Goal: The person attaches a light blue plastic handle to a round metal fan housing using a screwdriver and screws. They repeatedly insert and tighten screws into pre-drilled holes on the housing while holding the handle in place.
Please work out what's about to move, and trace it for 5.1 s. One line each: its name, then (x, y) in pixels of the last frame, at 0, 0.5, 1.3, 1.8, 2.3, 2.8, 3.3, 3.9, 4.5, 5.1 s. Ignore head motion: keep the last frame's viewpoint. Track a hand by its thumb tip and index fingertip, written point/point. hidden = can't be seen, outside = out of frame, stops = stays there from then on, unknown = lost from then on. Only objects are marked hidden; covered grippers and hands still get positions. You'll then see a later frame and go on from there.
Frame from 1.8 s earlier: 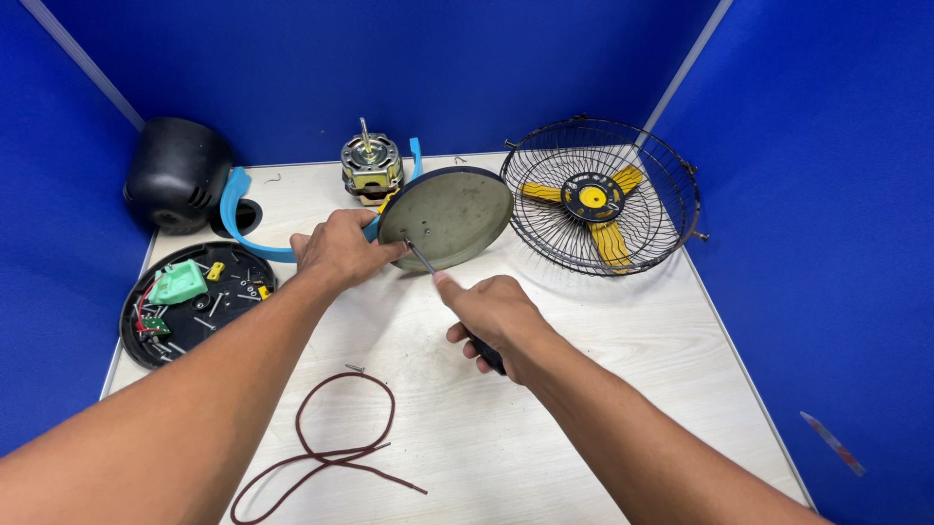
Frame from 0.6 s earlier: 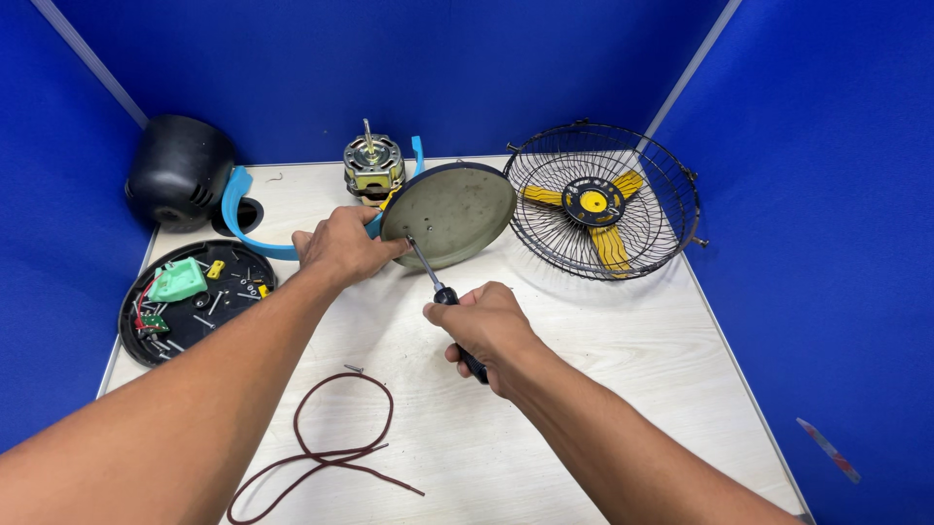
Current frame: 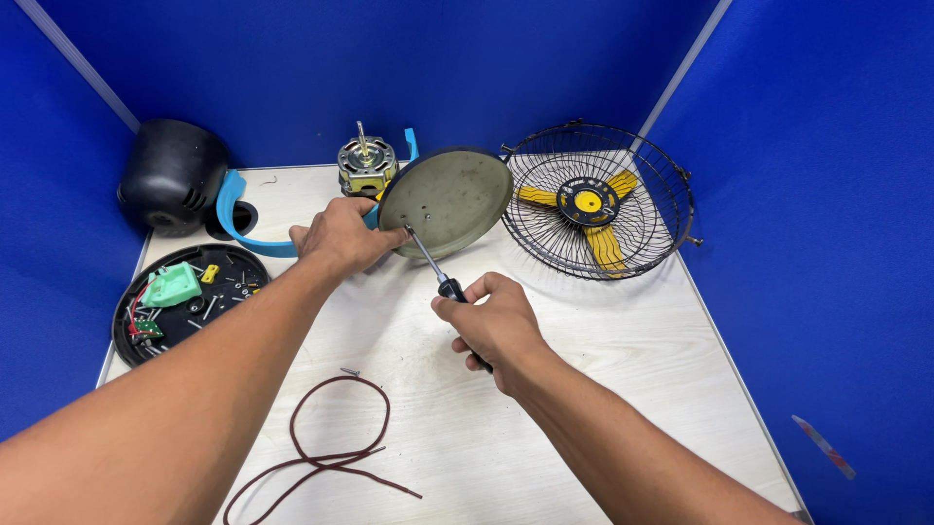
right hand: (434, 297)/(460, 310) (437, 294)/(466, 307) (457, 266)/(446, 309) (459, 267)/(445, 315) (451, 267)/(446, 312) (450, 263)/(444, 309) (443, 271)/(445, 305) (447, 271)/(447, 311) (444, 277)/(437, 315) (453, 269)/(438, 314)

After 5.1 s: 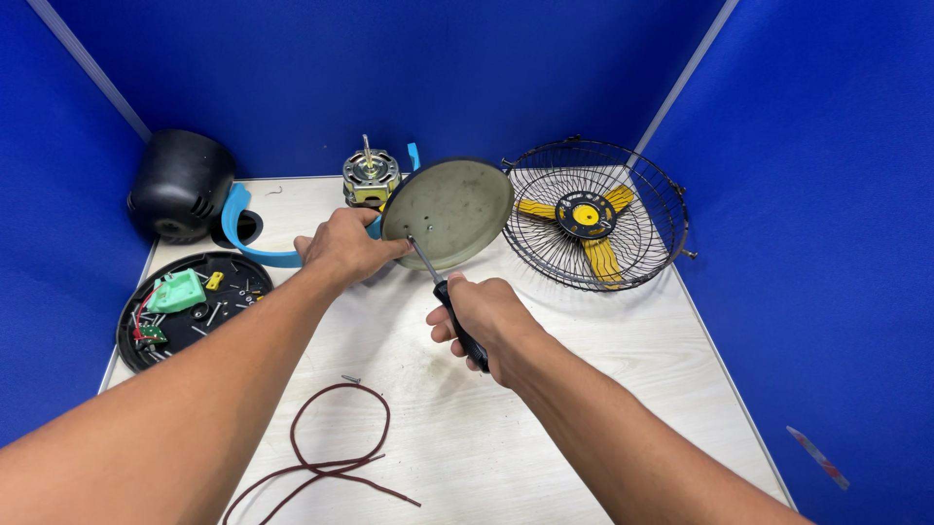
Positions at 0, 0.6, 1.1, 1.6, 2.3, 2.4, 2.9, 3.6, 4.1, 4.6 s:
left hand: (412, 252)/(392, 241) (408, 266)/(391, 261) (409, 266)/(394, 263) (408, 266)/(393, 258) (414, 258)/(389, 232) (412, 255)/(394, 242) (414, 239)/(386, 222) (414, 245)/(388, 228) (413, 246)/(394, 237) (415, 244)/(390, 228)
right hand: (453, 277)/(438, 321) (450, 287)/(439, 324) (422, 310)/(443, 322) (421, 309)/(445, 314) (443, 291)/(442, 326) (437, 287)/(444, 314) (437, 295)/(452, 311) (440, 284)/(454, 307) (439, 297)/(461, 304) (438, 296)/(458, 304)

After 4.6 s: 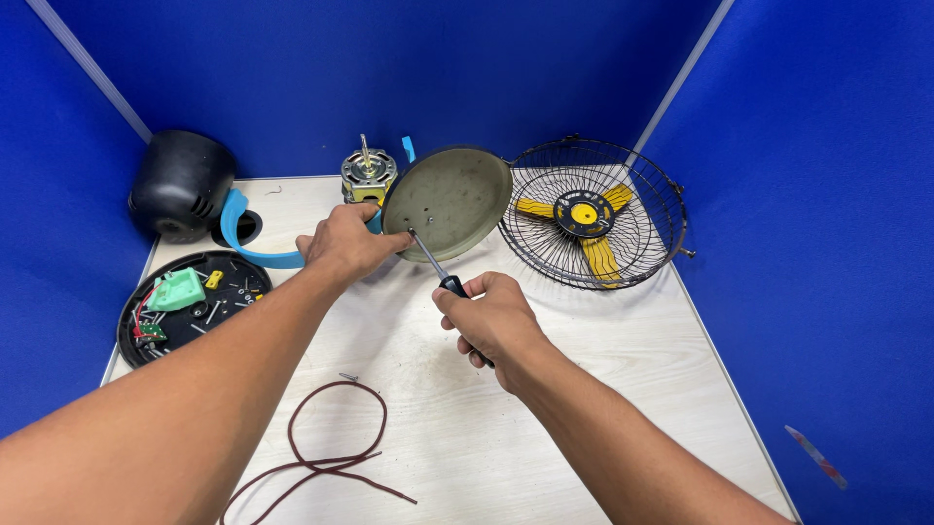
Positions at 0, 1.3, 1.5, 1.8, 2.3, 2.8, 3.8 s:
right hand: (437, 297)/(458, 304) (452, 280)/(443, 315) (452, 278)/(443, 314) (451, 278)/(444, 314) (447, 284)/(439, 319) (446, 284)/(438, 317) (448, 277)/(441, 308)

